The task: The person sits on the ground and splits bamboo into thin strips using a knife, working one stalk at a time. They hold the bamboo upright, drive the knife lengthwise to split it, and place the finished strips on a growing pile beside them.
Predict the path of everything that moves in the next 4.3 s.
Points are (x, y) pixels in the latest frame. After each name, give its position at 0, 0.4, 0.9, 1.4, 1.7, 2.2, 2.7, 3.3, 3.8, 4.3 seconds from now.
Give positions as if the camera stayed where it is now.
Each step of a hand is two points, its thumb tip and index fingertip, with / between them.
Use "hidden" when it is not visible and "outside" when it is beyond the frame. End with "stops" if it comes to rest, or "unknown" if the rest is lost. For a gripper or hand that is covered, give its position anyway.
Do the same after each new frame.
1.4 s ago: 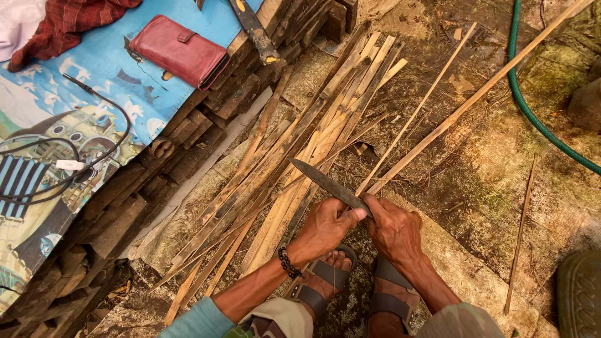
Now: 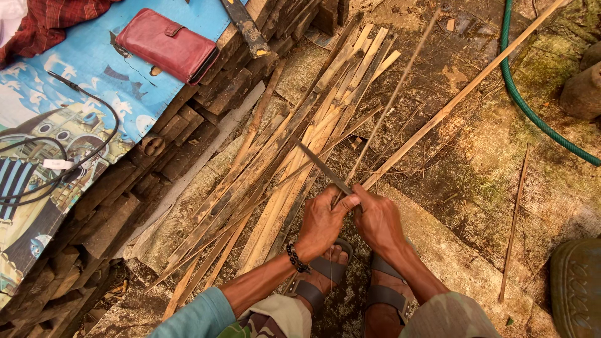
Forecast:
thin bamboo strip: (390, 105) (396, 113) (385, 107) (397, 111) (396, 110) (392, 108) (390, 113) (384, 96) (386, 102) (373, 112)
left hand: (354, 199)/(350, 203) (345, 197)/(342, 209) (351, 193)/(339, 213) (340, 198)/(344, 206) (353, 200)/(348, 208) (340, 190)/(345, 199) (350, 197)/(341, 208) (350, 190)/(339, 198) (348, 189)/(340, 198) (353, 194)/(336, 201)
right hand: (363, 202)/(353, 190) (367, 204)/(361, 204) (367, 192)/(364, 193) (367, 204)/(359, 201) (366, 198)/(364, 197) (358, 197)/(349, 197) (368, 198)/(362, 198) (354, 198)/(348, 194) (366, 194)/(361, 191) (350, 200)/(341, 199)

